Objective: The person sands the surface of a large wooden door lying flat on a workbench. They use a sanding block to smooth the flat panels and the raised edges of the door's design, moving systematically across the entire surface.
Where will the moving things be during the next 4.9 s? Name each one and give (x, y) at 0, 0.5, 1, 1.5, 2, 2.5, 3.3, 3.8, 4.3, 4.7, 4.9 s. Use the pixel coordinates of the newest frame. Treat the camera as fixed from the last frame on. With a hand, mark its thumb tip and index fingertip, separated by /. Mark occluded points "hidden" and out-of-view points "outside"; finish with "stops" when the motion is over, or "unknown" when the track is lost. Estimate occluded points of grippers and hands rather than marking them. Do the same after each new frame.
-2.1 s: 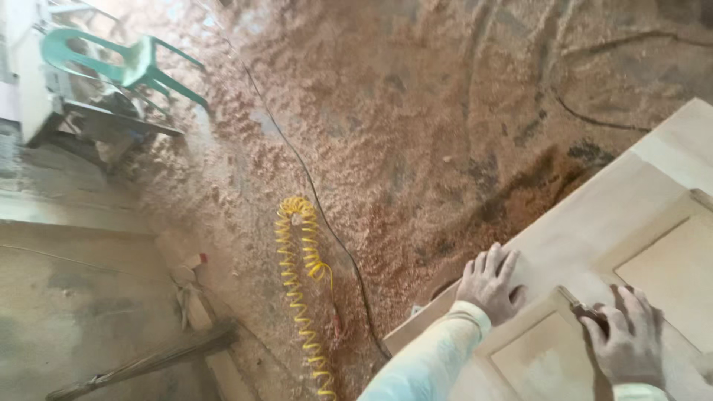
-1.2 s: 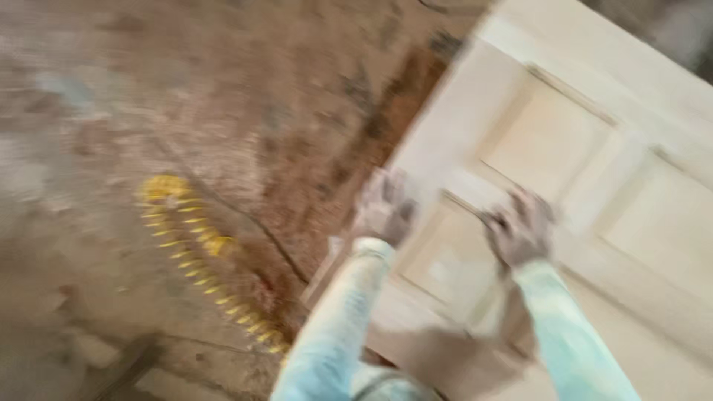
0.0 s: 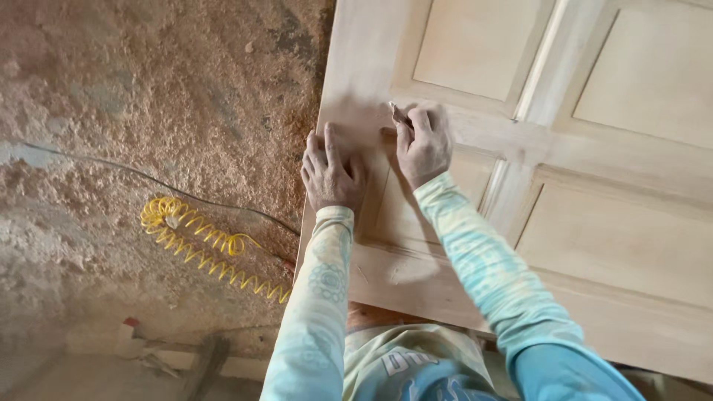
small folded brown sandpaper: (399, 114) (379, 182) (362, 194) (373, 173) (381, 145) (362, 169) (377, 233) hidden hidden hidden hidden
left hand: (354, 157)/(326, 123) (350, 158)/(328, 123) (339, 130)/(317, 95) (361, 87)/(337, 42) (358, 90)/(337, 44) (355, 91)/(335, 47) (354, 242)/(374, 237) (387, 270)/(421, 265) (406, 271)/(440, 271) (404, 274)/(438, 271) (400, 274)/(430, 270)
right hand: (398, 122)/(407, 120) (369, 193)/(377, 169) (361, 190)/(367, 180) (361, 174)/(366, 162) (362, 177)/(371, 161) (355, 177)/(360, 164) (489, 282)/(512, 292) (501, 278)/(533, 301) stops

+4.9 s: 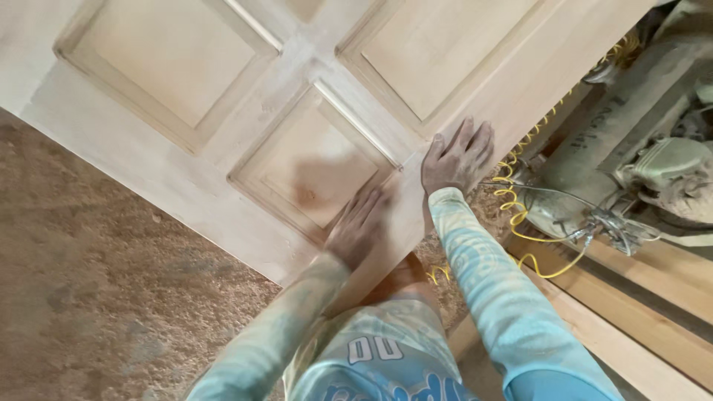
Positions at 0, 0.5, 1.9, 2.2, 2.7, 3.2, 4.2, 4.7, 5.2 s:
small folded brown sandpaper: hidden hidden (344, 192) (356, 142) (365, 179) (345, 205) (187, 128) (193, 127) (178, 141)
left hand: (372, 224)/(381, 196) (349, 237)/(366, 205) (343, 199)/(337, 197) (357, 156)/(358, 148) (359, 184)/(351, 183) (346, 204)/(333, 203) (192, 137)/(180, 140) (201, 142)/(189, 145) (151, 144)/(159, 144)
right hand: (437, 134)/(470, 116) (437, 132)/(470, 115) (425, 135)/(452, 128) (428, 132)/(467, 113) (431, 132)/(467, 113) (431, 131)/(464, 112) (433, 137)/(460, 118) (262, 173)/(268, 149) (193, 163)/(202, 139)

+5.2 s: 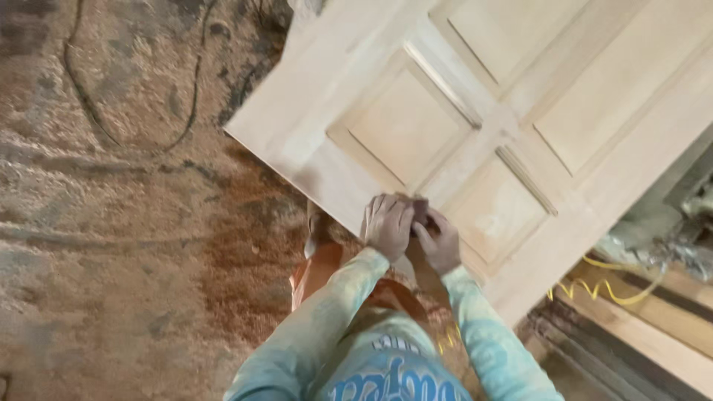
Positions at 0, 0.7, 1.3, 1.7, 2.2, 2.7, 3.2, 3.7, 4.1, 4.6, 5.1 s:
small folded brown sandpaper: (419, 209) (331, 139) (379, 176) (383, 178) (390, 178) (352, 156) (435, 195) (415, 211) (426, 208) (454, 163) (477, 138)
left hand: (412, 214)/(407, 213) (287, 79)/(265, 68) (285, 78)/(274, 79) (283, 77)/(274, 82) (291, 73)/(274, 76) (287, 76)/(271, 77) (288, 80)/(270, 81) (319, 67)/(317, 27) (386, 48)/(398, 4) (389, 41)/(396, 5) (392, 43)/(398, 5)
right hand: (424, 225)/(429, 206) (342, 166)/(342, 145) (372, 179)/(369, 161) (378, 188)/(376, 174) (392, 192)/(393, 170) (352, 170)/(354, 153) (429, 210)/(433, 196) (415, 217)/(435, 204) (423, 202)/(440, 200) (450, 161)/(458, 168) (462, 150)/(468, 154)

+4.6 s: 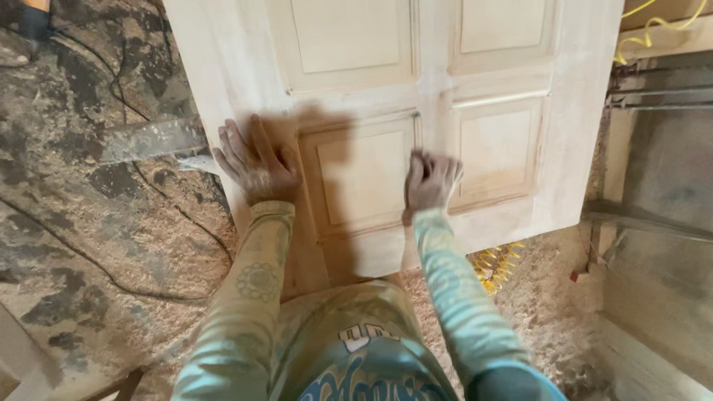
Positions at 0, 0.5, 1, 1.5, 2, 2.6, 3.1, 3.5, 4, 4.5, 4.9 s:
small folded brown sandpaper: (421, 159) (420, 125) (424, 150) (419, 128) (380, 116) (357, 119) (328, 122) (372, 114) (310, 136) (376, 134) (311, 207)
right hand: (416, 161)/(428, 160) (418, 148)/(425, 147) (419, 145)/(429, 144) (415, 127)/(422, 120) (382, 121)/(387, 106) (332, 123)/(340, 110) (330, 126)/(335, 111) (370, 118)/(373, 108) (308, 140)/(310, 138) (369, 139)/(370, 136) (309, 211)/(309, 207)

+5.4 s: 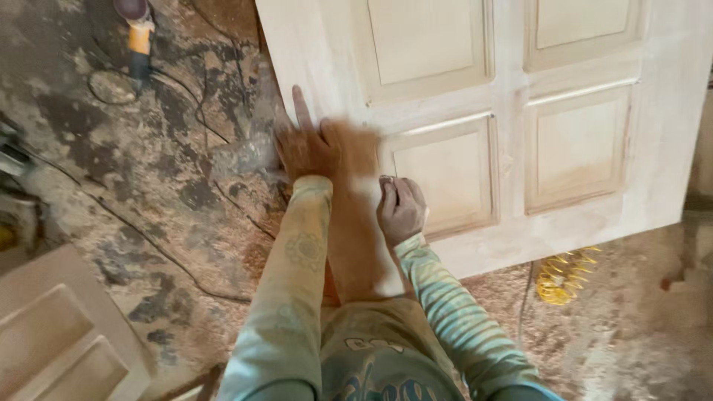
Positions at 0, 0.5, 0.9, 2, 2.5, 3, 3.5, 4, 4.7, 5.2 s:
small folded brown sandpaper: (388, 183) (378, 144) (378, 172) (381, 166) (382, 161) (379, 151) (379, 151) (381, 151) (382, 210) (394, 210)
right hand: (389, 178)/(386, 175) (377, 152)/(376, 152) (385, 165)/(384, 165) (381, 154)/(382, 149) (385, 151)/(385, 149) (381, 151)/(384, 150) (384, 148)/(385, 145) (386, 154)/(387, 151) (380, 203)/(385, 193) (383, 199)/(388, 187)

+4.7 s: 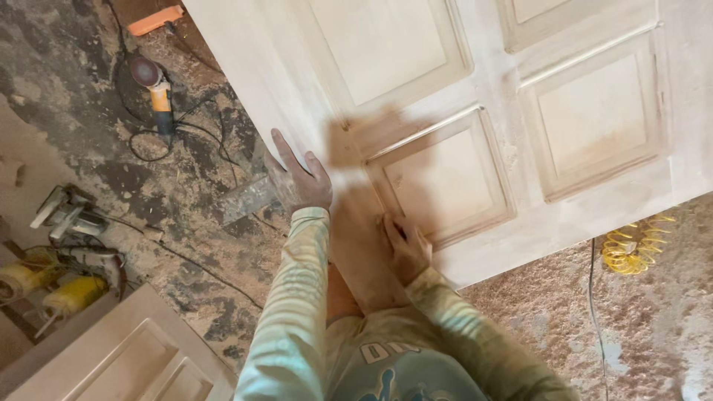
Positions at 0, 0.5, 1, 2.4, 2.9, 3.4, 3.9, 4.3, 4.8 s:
small folded brown sandpaper: (384, 223) (395, 222) (401, 190) (318, 70) (300, 33) outside outside outside outside
left hand: (309, 154)/(270, 129) (309, 152)/(273, 126) (305, 145)/(268, 124) outside outside outside outside outside outside
right hand: (382, 216)/(385, 206) (383, 213)/(385, 200) (398, 189)/(398, 189) (303, 71)/(306, 55) (305, 52)/(306, 42) outside outside outside outside

